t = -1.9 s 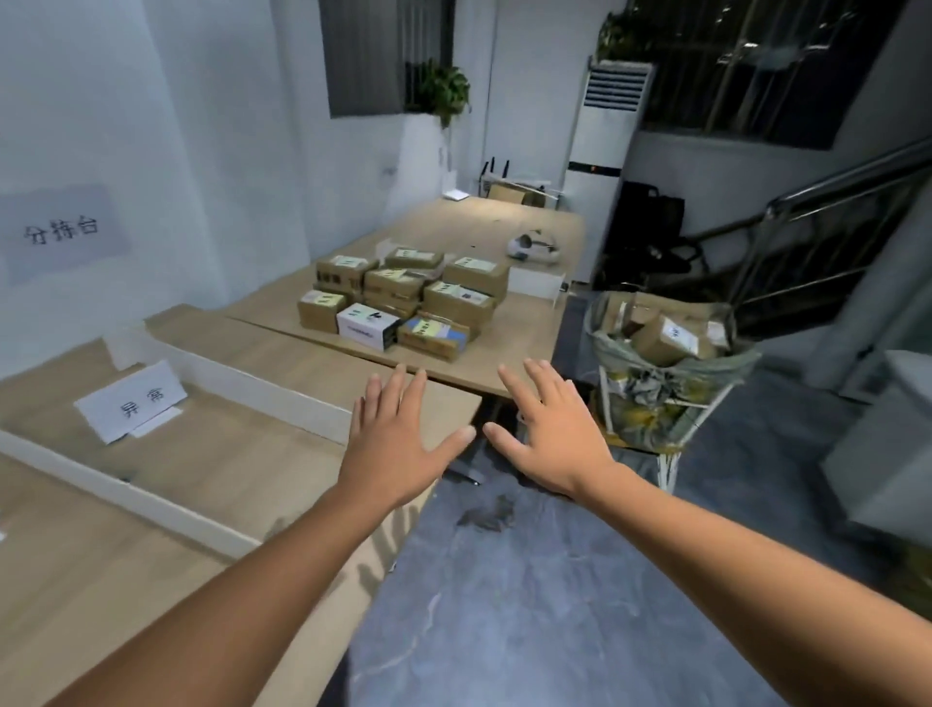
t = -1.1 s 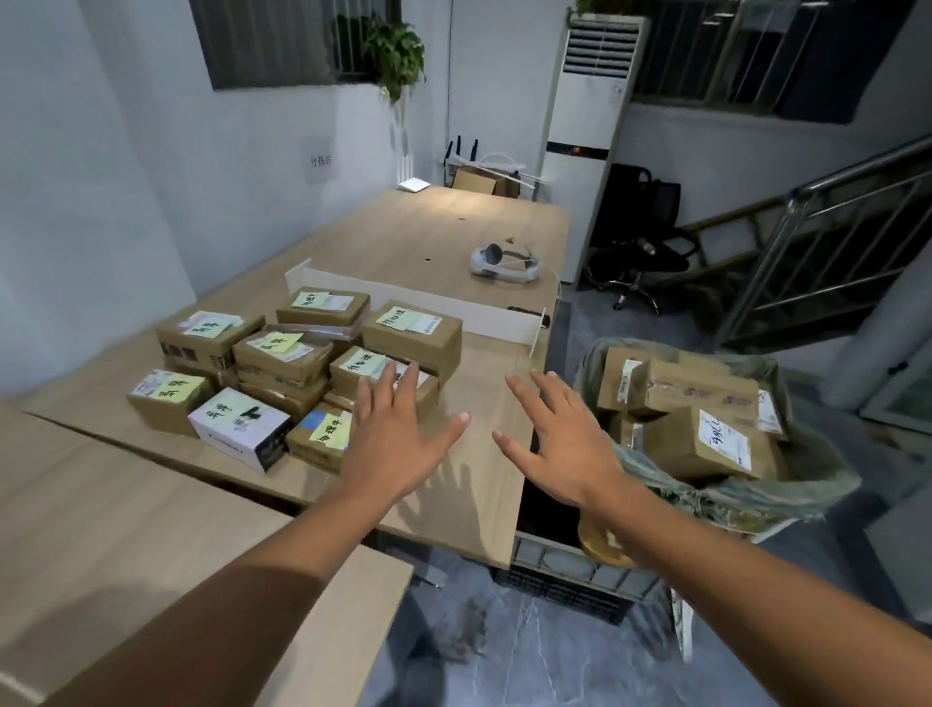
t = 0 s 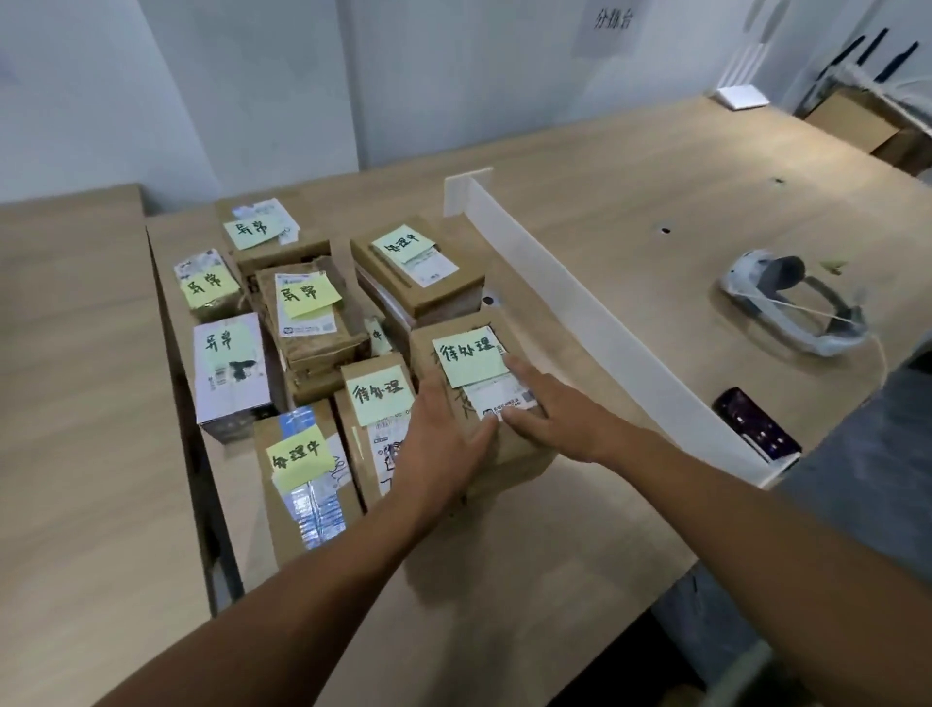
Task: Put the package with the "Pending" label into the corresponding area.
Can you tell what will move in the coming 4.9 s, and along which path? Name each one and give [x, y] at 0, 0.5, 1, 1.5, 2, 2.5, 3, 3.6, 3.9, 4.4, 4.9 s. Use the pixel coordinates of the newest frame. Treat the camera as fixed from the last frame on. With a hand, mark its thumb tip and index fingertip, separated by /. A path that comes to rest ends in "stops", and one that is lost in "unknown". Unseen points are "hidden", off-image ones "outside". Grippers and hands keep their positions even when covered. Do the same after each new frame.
wide brown box with green Pending note: [481, 386] [507, 363] outside hidden hidden hidden outside outside outside outside outside
left hand: [496, 415]/[445, 358] [528, 415]/[442, 323] unknown
right hand: [502, 410]/[502, 353] [545, 395]/[548, 307] outside unknown

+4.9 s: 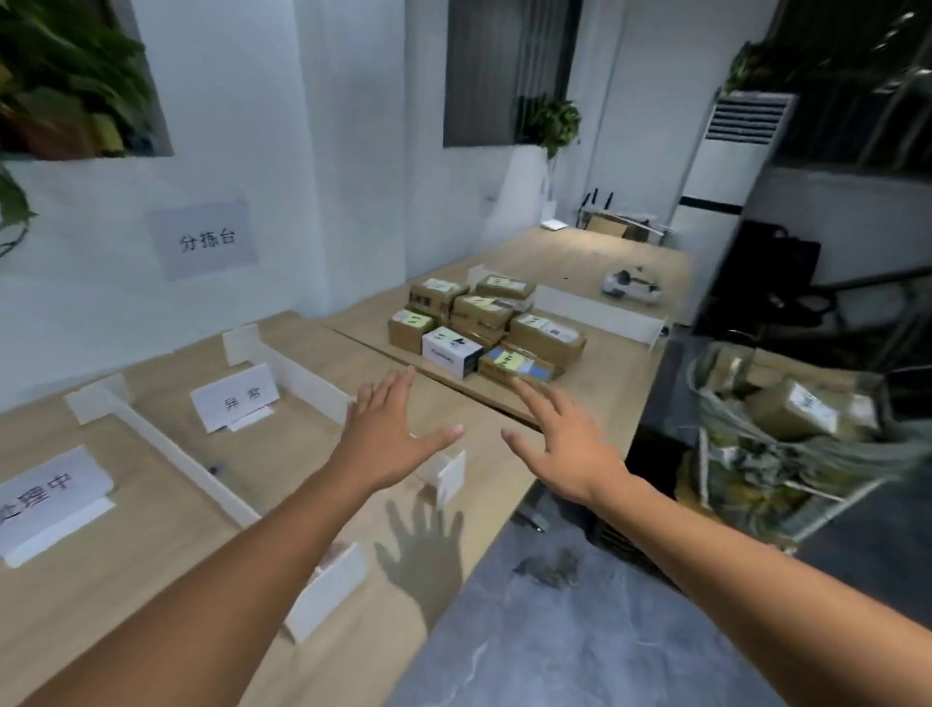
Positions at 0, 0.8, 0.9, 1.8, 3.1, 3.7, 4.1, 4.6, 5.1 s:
narrow brown box with green Pending note: [543, 337] [543, 337] [543, 337] [546, 331] [358, 444] outside outside outside outside
left hand: [459, 425]/[408, 366] [578, 319]/[543, 304] [575, 313]/[539, 302] [557, 330]/[544, 326] [380, 444]/[335, 439] outside outside outside outside
right hand: [506, 426]/[517, 376] [608, 320]/[609, 301] [605, 310]/[604, 293] [564, 327]/[552, 319] [366, 444]/[325, 415] outside outside outside outside

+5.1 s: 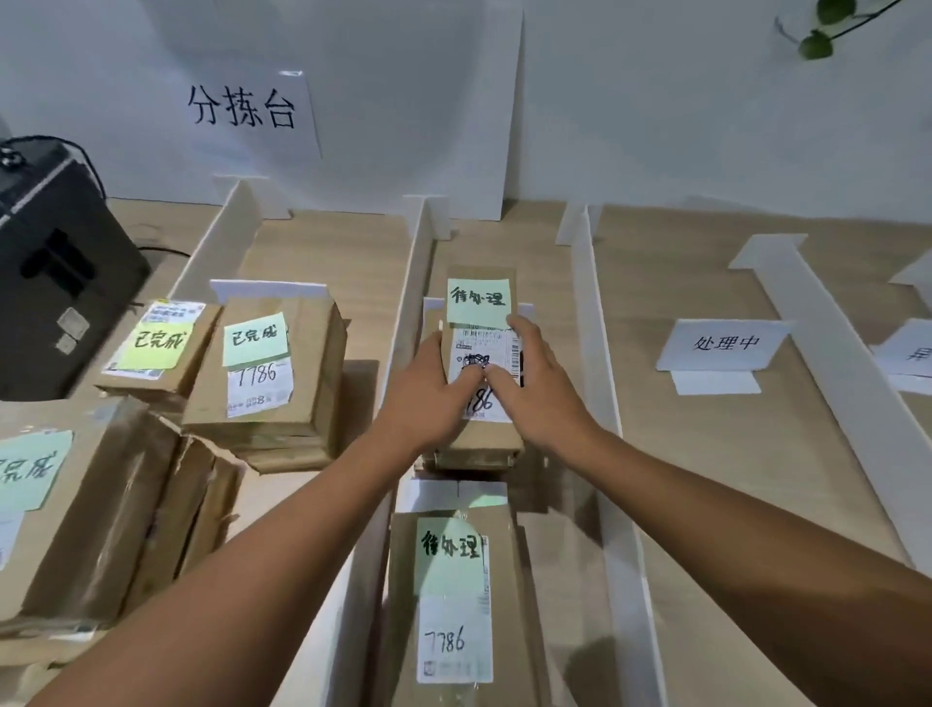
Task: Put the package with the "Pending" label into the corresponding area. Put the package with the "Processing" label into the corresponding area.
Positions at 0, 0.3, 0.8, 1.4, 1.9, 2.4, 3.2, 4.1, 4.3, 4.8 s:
left hand: [476, 361]/[469, 336] [473, 352]/[464, 324] outside unknown
right hand: [490, 362]/[507, 313] [495, 353]/[512, 306] outside unknown

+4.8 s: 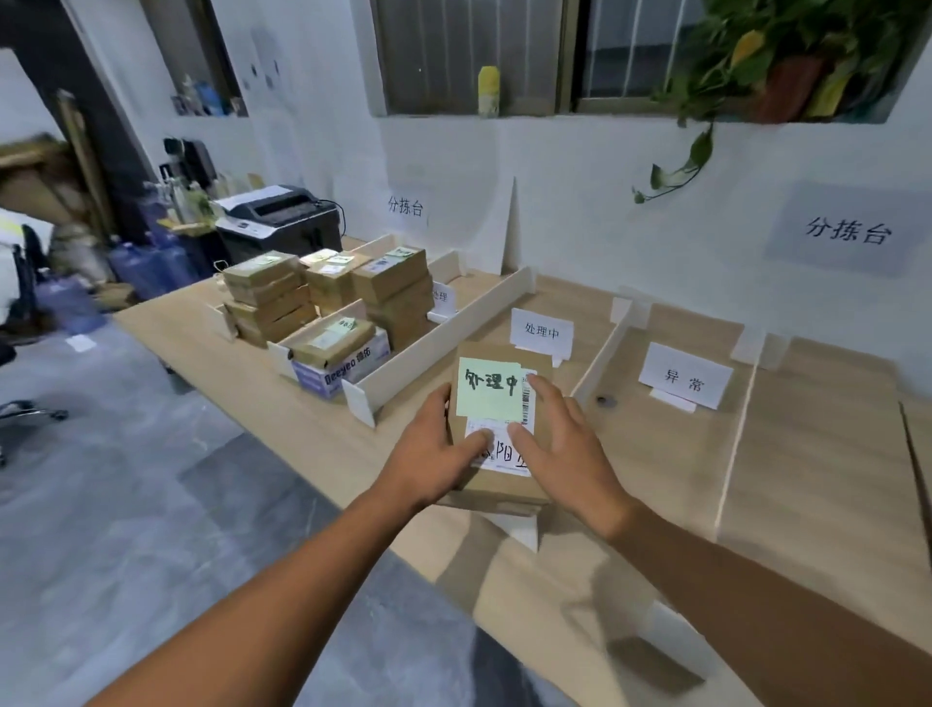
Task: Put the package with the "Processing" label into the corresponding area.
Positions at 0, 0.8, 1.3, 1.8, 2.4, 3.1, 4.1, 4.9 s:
short brown box with green Processing note: [497, 429] [474, 340] [480, 356] [472, 355] stops
left hand: [487, 434]/[468, 385] [462, 332]/[463, 310] [467, 342]/[471, 331] [500, 317]/[497, 302] [859, 539]/[855, 475] outside outside outside
right hand: [514, 423]/[529, 372] [476, 335]/[494, 319] [477, 349]/[496, 338] [531, 321]/[558, 307] outside outside outside outside

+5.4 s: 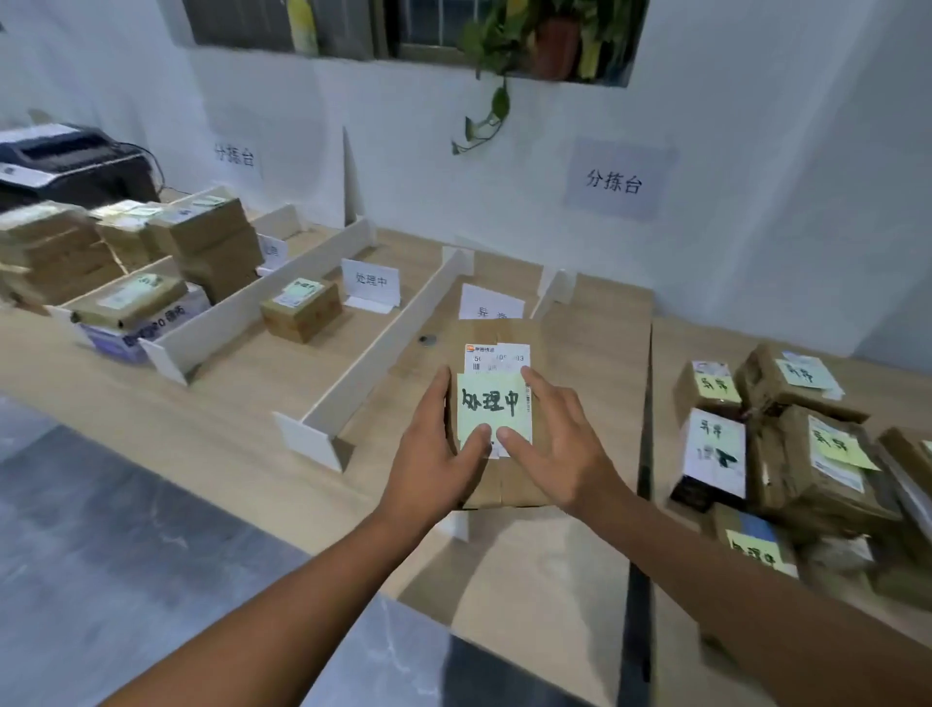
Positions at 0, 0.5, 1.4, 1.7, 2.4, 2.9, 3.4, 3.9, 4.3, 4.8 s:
long brown box with green Processing note: [495, 410] [229, 347] [319, 298] [338, 305] [345, 323] stops
blue-taped box with yellow Processing note: [751, 551] [751, 551] [751, 551] [751, 551] [751, 551] [751, 551] [751, 551] [750, 575] [768, 580] [636, 465]
left hand: [483, 427]/[448, 366] [214, 366]/[191, 312] [304, 304]/[307, 276] [325, 308]/[330, 290] [360, 296]/[365, 275] [537, 465]/[554, 417] [718, 539]/[711, 494] [740, 570]/[715, 533] [751, 584]/[764, 542] [606, 479]/[615, 419]
right hand: [505, 432]/[527, 368] [241, 364]/[262, 308] [315, 301]/[342, 282] [333, 309]/[357, 293] [368, 292]/[392, 277] [566, 495]/[622, 470] [771, 583]/[814, 557] [776, 586]/[793, 556] [775, 597]/[795, 560] [631, 484]/[660, 420]

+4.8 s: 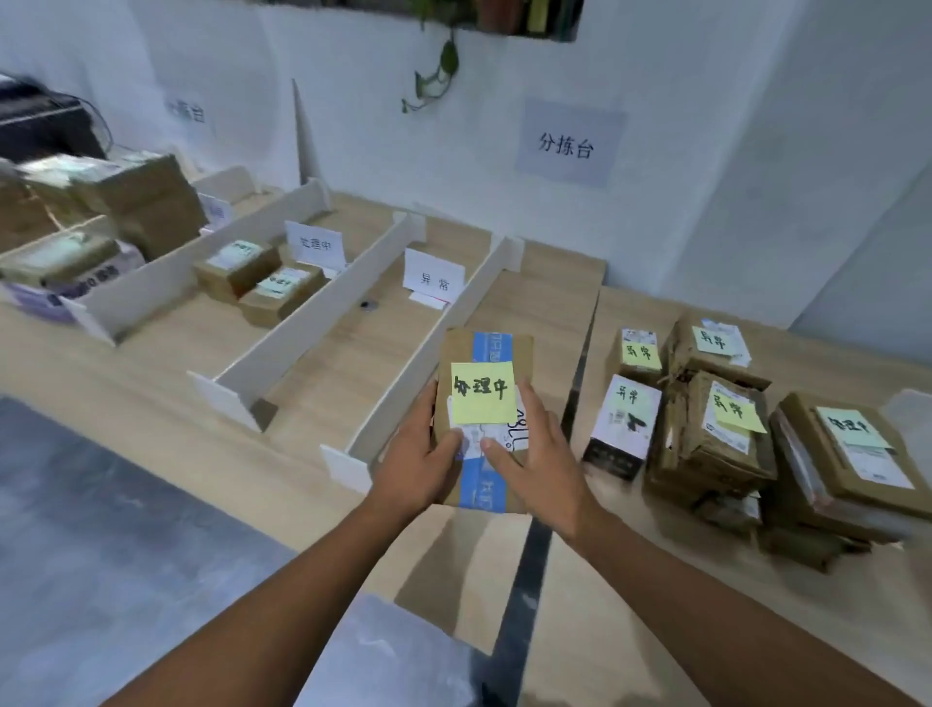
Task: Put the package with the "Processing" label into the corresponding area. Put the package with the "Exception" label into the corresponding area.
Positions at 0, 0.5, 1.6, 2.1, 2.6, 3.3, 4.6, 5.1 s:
blue-taped box with yellow Processing note: [485, 418] [130, 358] [162, 314] [176, 321] [168, 317] stops
white box with green Exception note: [623, 423] [623, 423] [623, 423] [623, 423] [623, 423] [623, 423] [615, 413] [459, 315]
left hand: [455, 431]/[462, 372] [59, 378]/[69, 327] [127, 302]/[139, 284] [150, 307]/[157, 292] [233, 300]/[253, 277] [443, 388]/[460, 356] [607, 406]/[610, 391] [439, 312]/[439, 289]
right hand: [488, 437]/[525, 376] [106, 371]/[141, 304] [140, 303]/[177, 284] [159, 310]/[193, 294] [246, 312]/[282, 298] [471, 429]/[519, 413] [617, 420]/[646, 403] [454, 324]/[485, 296]

